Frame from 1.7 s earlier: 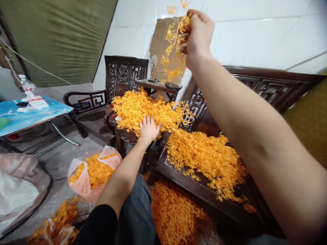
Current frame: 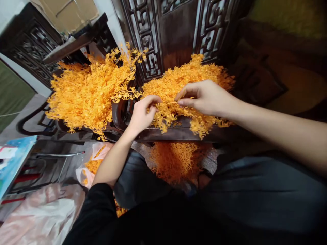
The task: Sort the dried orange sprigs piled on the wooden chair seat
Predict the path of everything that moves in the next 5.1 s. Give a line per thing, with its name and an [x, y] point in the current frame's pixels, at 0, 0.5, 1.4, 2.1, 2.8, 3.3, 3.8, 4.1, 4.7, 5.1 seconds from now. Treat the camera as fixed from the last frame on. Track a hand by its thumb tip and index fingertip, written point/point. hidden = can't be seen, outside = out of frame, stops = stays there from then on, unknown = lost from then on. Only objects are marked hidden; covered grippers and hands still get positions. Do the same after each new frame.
orange branching sprig: [175, 112] [176, 111] [166, 107] [172, 109] [182, 119] [181, 114] [194, 108] [202, 104] [192, 108] [187, 110]
left hand: [151, 107]/[161, 102] [170, 100]/[170, 108] [166, 98]/[166, 106] unknown
right hand: [173, 103]/[176, 104] [174, 105]/[172, 105] [164, 97]/[162, 102] [174, 91]/[177, 99] [176, 122]/[181, 122] [195, 122]/[189, 119] unknown

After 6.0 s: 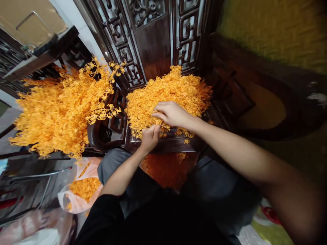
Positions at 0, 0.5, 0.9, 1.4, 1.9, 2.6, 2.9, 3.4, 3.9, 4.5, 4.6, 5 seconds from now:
orange branching sprig: [162, 125] [174, 131] [170, 129] [166, 126] [167, 129] [170, 130] [164, 132] [163, 129] [159, 131] [159, 132] stops
left hand: [159, 126]/[159, 135] [161, 129]/[157, 140] [156, 125]/[155, 136] [157, 126]/[157, 135] [151, 124]/[149, 135] [161, 131]/[157, 142] [160, 129]/[157, 140] [155, 130]/[152, 141] [153, 132]/[153, 140] [154, 132]/[154, 140] [154, 133]/[155, 142] [154, 136]/[155, 144]
right hand: [153, 116]/[155, 116] [187, 75]/[186, 84] [171, 87]/[170, 86] [152, 119]/[163, 119] [180, 78]/[176, 88] [164, 97]/[161, 95] [151, 120]/[158, 124] [158, 99]/[162, 96] [152, 135]/[150, 124] [154, 134]/[153, 122] [153, 137]/[149, 126] [155, 139]/[153, 133]

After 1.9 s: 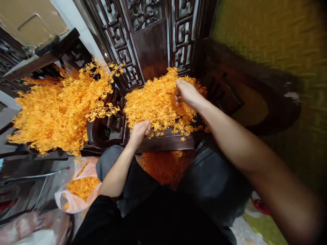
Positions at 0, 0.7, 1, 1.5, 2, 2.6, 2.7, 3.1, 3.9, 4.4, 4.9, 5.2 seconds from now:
orange branching sprig: [163, 125] [167, 127] [161, 129] [160, 125] [156, 128] [156, 128] [156, 130] [155, 130] [163, 124] [158, 127] [161, 127] [151, 128]
left hand: [149, 120]/[147, 132] [159, 128]/[155, 138] [157, 126]/[155, 136] [152, 126]/[150, 137] [151, 129]/[150, 137] [152, 129]/[151, 137] [152, 130]/[152, 138] [152, 132]/[153, 140] [149, 127]/[147, 139] [151, 128]/[150, 138] [153, 129]/[149, 139] [140, 125]/[136, 135]
right hand: [177, 78]/[173, 87] [161, 96]/[159, 94] [149, 117]/[156, 121] [156, 97]/[159, 95] [150, 131]/[148, 122] [151, 130]/[150, 119] [151, 132]/[147, 123] [152, 134]/[151, 129] [166, 96]/[168, 94] [154, 122]/[151, 109] [159, 122]/[156, 110] [182, 94]/[184, 87]

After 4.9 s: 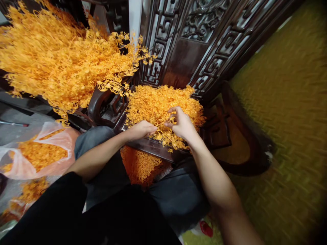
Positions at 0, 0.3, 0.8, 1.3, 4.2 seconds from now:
left hand: [159, 128]/[150, 135] [150, 119]/[141, 126] [154, 124]/[146, 132] [154, 127]/[145, 134] [148, 129]/[142, 132]
right hand: [164, 124]/[167, 113] [194, 111]/[198, 106] [180, 106]/[179, 103] [180, 112]/[182, 111] [192, 99]/[187, 101]

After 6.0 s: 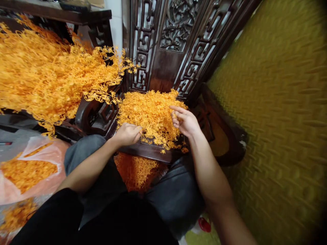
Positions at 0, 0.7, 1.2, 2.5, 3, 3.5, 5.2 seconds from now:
orange branching sprig: [153, 133] [146, 129] [152, 135] [157, 137] [154, 138] [153, 140] [146, 133]
left hand: [140, 130]/[137, 135] [136, 120]/[134, 122] [142, 131]/[138, 133] [148, 140]/[145, 141] [144, 139]/[141, 140] [144, 139]/[141, 140] [139, 131]/[135, 133]
right hand: [176, 114]/[175, 109] [173, 113]/[180, 120] [166, 108]/[170, 105] [153, 115]/[158, 123] [171, 106]/[169, 118] [185, 99]/[186, 110] [185, 100]/[185, 108]

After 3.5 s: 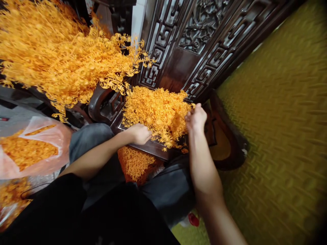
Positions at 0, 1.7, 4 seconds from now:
orange branching sprig: [160, 136] [153, 129] [151, 124]
left hand: [151, 134]/[146, 135] [147, 125]/[142, 128] [149, 114]/[140, 126]
right hand: [198, 101]/[196, 112] [198, 102]/[196, 110] [213, 103]/[203, 110]

